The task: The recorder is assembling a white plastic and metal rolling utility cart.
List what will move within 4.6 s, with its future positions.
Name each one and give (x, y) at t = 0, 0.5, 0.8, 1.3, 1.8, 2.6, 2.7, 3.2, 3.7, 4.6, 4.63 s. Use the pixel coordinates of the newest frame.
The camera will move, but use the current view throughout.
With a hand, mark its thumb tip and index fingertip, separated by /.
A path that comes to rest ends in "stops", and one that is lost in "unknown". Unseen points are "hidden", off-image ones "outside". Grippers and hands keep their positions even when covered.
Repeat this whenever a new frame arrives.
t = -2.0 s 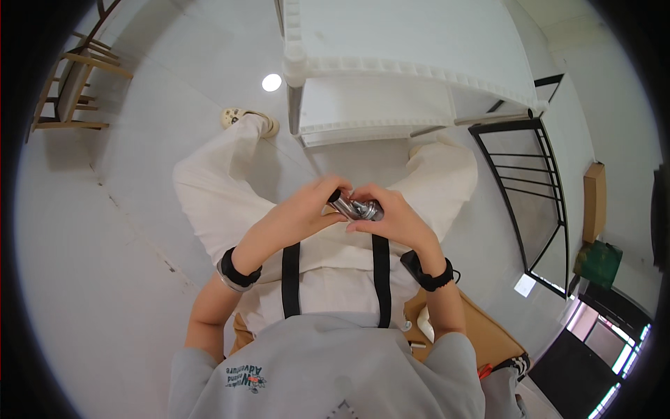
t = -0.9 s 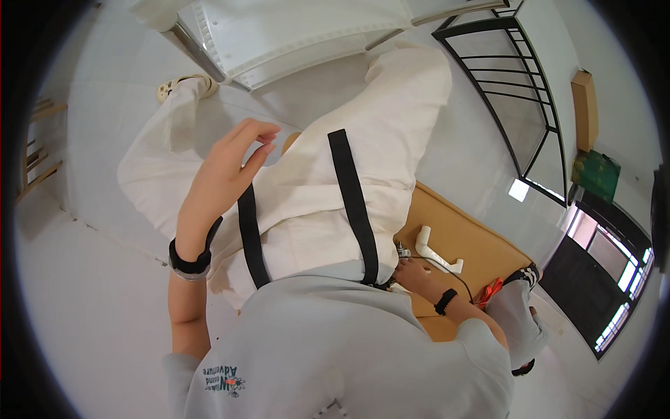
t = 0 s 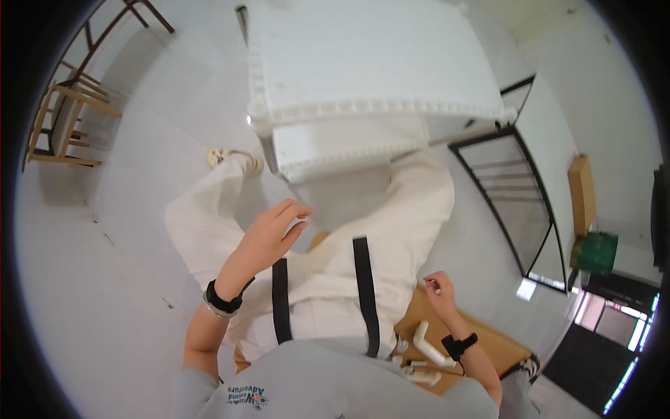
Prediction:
white plastic and metal utility cart: (366, 84) (368, 52) (368, 50) (358, 75) (355, 83) (362, 105) (358, 109) (348, 89) (346, 77) (327, 78) (327, 80)
white caster wheel: hidden outside outside outside outside outside outside (185, 28) (212, 105) (237, 78) (237, 78)
short metal tube: (243, 23) (243, 23) outside (213, 10) (219, 17) (225, 38) (227, 42) (209, 72) (247, 141) (252, 129) (251, 130)
left hand: (303, 222)/(308, 213) (252, 59)/(237, 58) (277, 61)/(276, 67) (286, 132)/(288, 135) (214, 42)/(232, 45) (224, 54)/(238, 70) (224, 57)/(242, 72) (204, 89)/(235, 98) (234, 153)/(271, 145) (241, 126)/(249, 115) (238, 126)/(242, 114)
right hand: (429, 283)/(429, 279) (395, 107)/(388, 105) (400, 97)/(394, 93) (430, 133)/(416, 121) (364, 205)/(365, 181) (337, 203)/(334, 216) (346, 205)/(343, 212) (396, 179)/(407, 172) (427, 145)/(433, 139) (276, 150)/(267, 116) (270, 155)/(260, 120)

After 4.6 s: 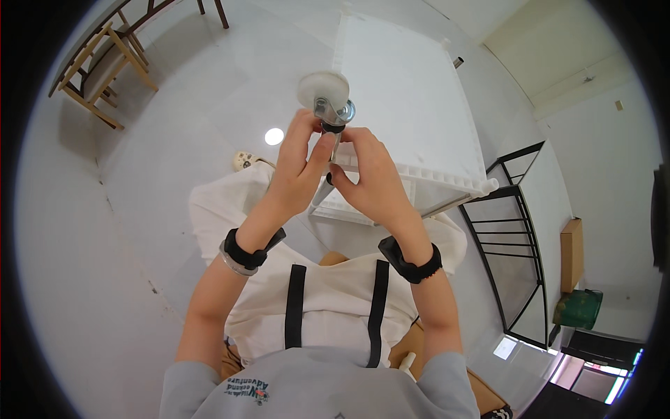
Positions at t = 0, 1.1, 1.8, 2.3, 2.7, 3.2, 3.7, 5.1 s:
white caster wheel: (327, 97) (324, 103) (319, 99) (319, 102) (320, 104) (323, 106) (315, 116) (328, 108)
left hand: (329, 135)/(330, 127) (332, 146)/(343, 114) (333, 145)/(339, 127) (330, 148)/(337, 114) (329, 154)/(341, 122) (336, 154)/(334, 134) (349, 143)/(335, 150) (362, 113)/(342, 124)
right hand: (338, 166)/(341, 136) (349, 182)/(350, 168) (377, 154)/(358, 148) (382, 154)/(364, 145) (394, 156)/(380, 144) (393, 160)/(379, 145) stops

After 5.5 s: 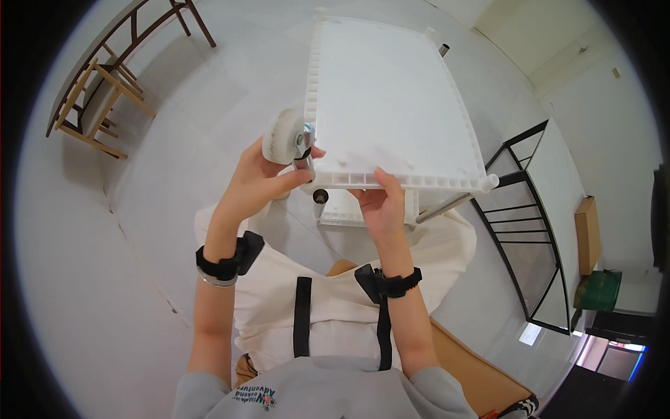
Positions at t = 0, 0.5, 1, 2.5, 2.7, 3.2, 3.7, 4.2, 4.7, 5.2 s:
white caster wheel: (288, 137) (299, 133) (305, 129) (313, 110) (305, 118) (311, 103) (305, 115) (303, 121) (317, 140) (319, 146)
left hand: (310, 167)/(310, 143) (308, 177)/(315, 148) (308, 169)/(308, 138) (308, 167)/(304, 134) (308, 173)/(312, 136) (314, 167)/(309, 140) (338, 150)/(322, 138) (332, 150)/(338, 131) (341, 149)/(328, 152) (350, 167)/(329, 172)

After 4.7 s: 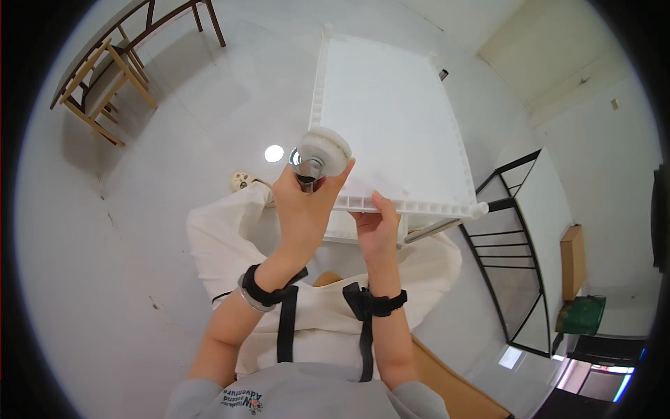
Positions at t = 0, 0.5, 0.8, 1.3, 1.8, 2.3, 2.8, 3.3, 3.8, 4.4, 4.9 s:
white plastic and metal utility cart: (387, 142) (385, 141) (385, 140) (387, 141) (385, 143) (382, 157) stops
white caster wheel: (320, 154) (323, 160) (308, 168) (283, 158) (264, 172) (361, 273) (365, 270) (367, 267) (363, 268) stops
short metal tube: (308, 185) hidden hidden hidden (285, 211) (342, 269) (341, 262) (343, 261) (336, 262) (329, 264) (327, 265)
left hand: (342, 165)/(330, 167) (350, 184)/(329, 186) (354, 175)/(326, 168) (339, 166)/(335, 144) (293, 211)/(303, 187) (343, 277)/(341, 258) (332, 268)/(337, 254) (329, 270)/(337, 255) (334, 272)/(333, 256) (329, 278)/(336, 257) (330, 277)/(333, 259)
right hand: (377, 194)/(373, 178) (382, 197)/(376, 186) (380, 196)/(378, 179) (380, 194)/(374, 185) (380, 200)/(373, 188) (360, 254)/(354, 258) (355, 258)/(353, 262) (364, 256)/(355, 260) (358, 252)/(355, 260) (351, 258)/(352, 263) (352, 260)/(354, 264)

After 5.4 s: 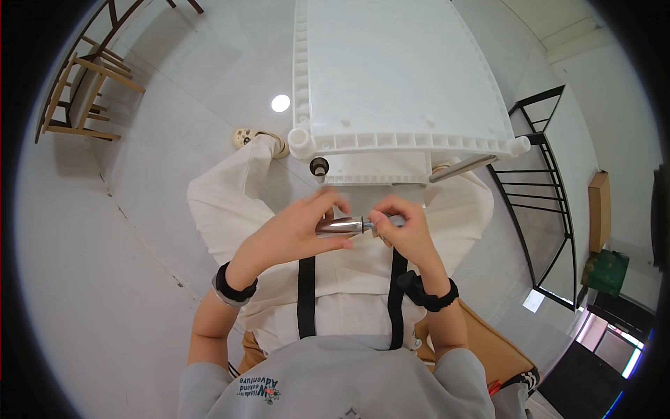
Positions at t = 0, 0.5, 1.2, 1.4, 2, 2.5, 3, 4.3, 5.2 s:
white caster wheel: (387, 223) (390, 224) (387, 225) (386, 224) (388, 224) (391, 202) (378, 223) hidden hidden
short metal tube: (341, 225) (344, 222) (341, 224) (341, 224) (343, 225) (345, 222) (358, 221) hidden hidden
left hand: (350, 236)/(341, 221) (350, 236)/(344, 210) (350, 235)/(347, 213) (349, 237)/(346, 215) (352, 238)/(346, 219) (346, 234)/(352, 215) (358, 238)/(365, 205) (341, 225)/(351, 212) (283, 175)/(254, 137)
right hand: (372, 217)/(374, 219) (376, 212)/(376, 217) (370, 214)/(371, 219) (371, 214)/(371, 219) (372, 213)/(373, 219) (379, 211)/(379, 186) (364, 231)/(360, 213) (419, 363)/(420, 359) (536, 151)/(542, 134)

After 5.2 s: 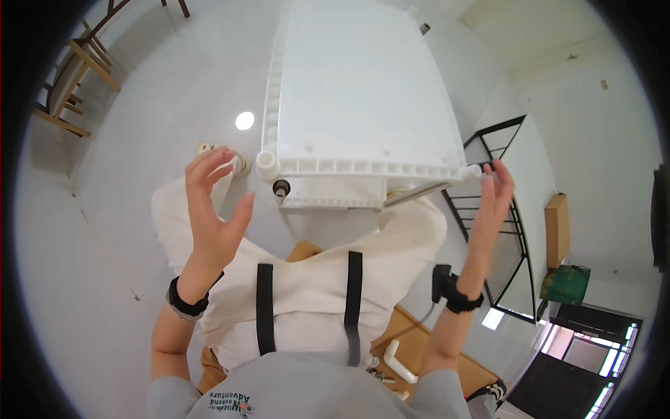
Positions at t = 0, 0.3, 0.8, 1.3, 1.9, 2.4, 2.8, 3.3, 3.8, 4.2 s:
white plastic and metal utility cart: (358, 110) (353, 96) (357, 94) (340, 88) (345, 107) (345, 123) (341, 122) (344, 126) (346, 113) (345, 87)
left hand: (247, 195)/(224, 156) (292, 196)/(257, 143) (269, 116)/(282, 122) (232, 83)/(252, 91) (232, 62)/(256, 77) (212, 98)/(205, 94) (355, 240)/(356, 223) (372, 240)/(374, 223) (378, 235)/(378, 217) (343, 178)/(320, 180)
right hand: (490, 178)/(497, 163) (476, 146)/(455, 136) (460, 134)/(443, 136) (442, 139)/(427, 133) (418, 193)/(415, 174) (419, 183)/(409, 169) (428, 148)/(409, 134) (414, 156)/(407, 138) (420, 144)/(409, 128) (422, 120)/(407, 105)

